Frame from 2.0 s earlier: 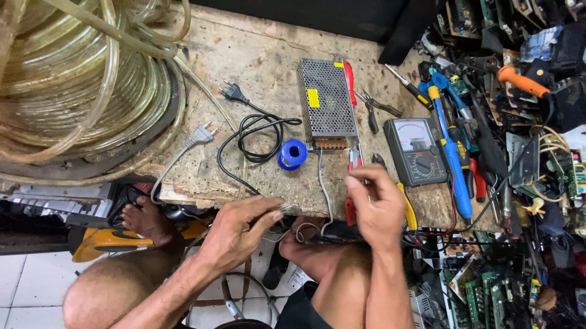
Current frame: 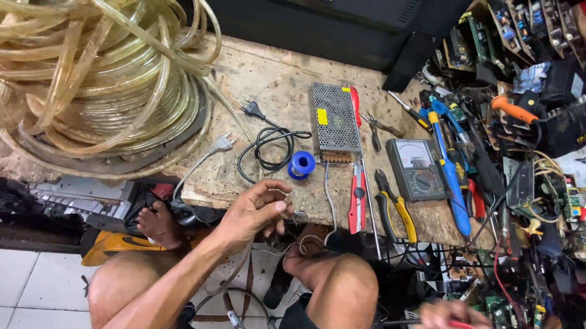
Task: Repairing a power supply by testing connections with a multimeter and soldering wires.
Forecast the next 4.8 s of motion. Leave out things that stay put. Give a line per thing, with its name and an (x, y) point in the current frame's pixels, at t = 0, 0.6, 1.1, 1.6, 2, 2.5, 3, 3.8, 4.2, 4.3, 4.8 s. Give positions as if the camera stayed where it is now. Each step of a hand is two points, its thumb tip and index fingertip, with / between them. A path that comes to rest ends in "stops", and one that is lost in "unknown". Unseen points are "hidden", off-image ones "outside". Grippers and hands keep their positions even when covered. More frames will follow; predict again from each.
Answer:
clear rope light end with exposed wires: (289, 215) (289, 212) (292, 213) (293, 216) (300, 210) stops
red and black multimeter probes: (440, 323) (419, 314) (402, 294) (377, 265) (346, 230) (339, 232) (338, 231) (338, 231) (356, 223) (355, 221) (340, 232)
left hand: (285, 206)/(290, 192) (281, 195)/(284, 192) (285, 199)/(294, 191) (288, 202)/(296, 194) (294, 210)/(306, 202) stops
right hand: (482, 327)/(456, 318) (438, 304)/(431, 306) unknown

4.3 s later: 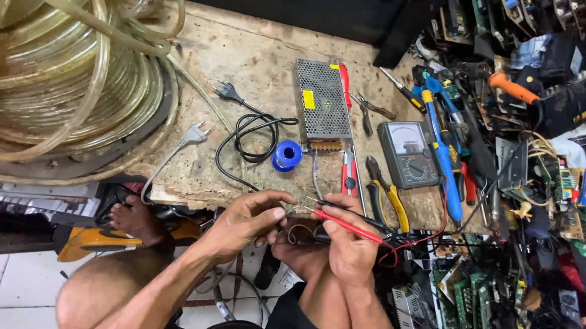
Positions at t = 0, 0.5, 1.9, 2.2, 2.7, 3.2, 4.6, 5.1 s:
red and black multimeter probes: (352, 223) (335, 236) (329, 243) (328, 243) (342, 224) stops
left hand: (285, 211)/(296, 203) (285, 212)/(295, 202) (287, 211)/(295, 203) (286, 211)/(294, 202) (283, 212)/(292, 202) (282, 212)/(287, 205) (280, 208)/(281, 206) (279, 209)/(281, 206)
right hand: (326, 222)/(324, 210) (307, 228)/(310, 214) (304, 226)/(307, 213) (305, 228)/(309, 215) (317, 222)/(315, 211) stops

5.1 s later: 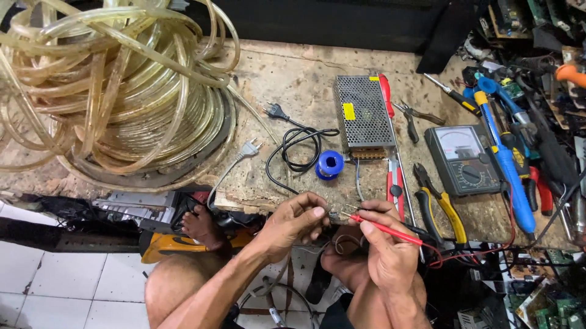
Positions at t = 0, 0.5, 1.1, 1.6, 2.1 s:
red and black multimeter probes: (388, 228) (389, 226) (377, 233) (372, 230) (370, 231)
left hand: (323, 211)/(326, 209) (320, 207)/(328, 206) (319, 215)/(330, 219) stops
right hand: (363, 224)/(360, 216) (364, 224)/(361, 215) (358, 233)/(354, 221) (349, 230)/(348, 218) (347, 228)/(346, 216)

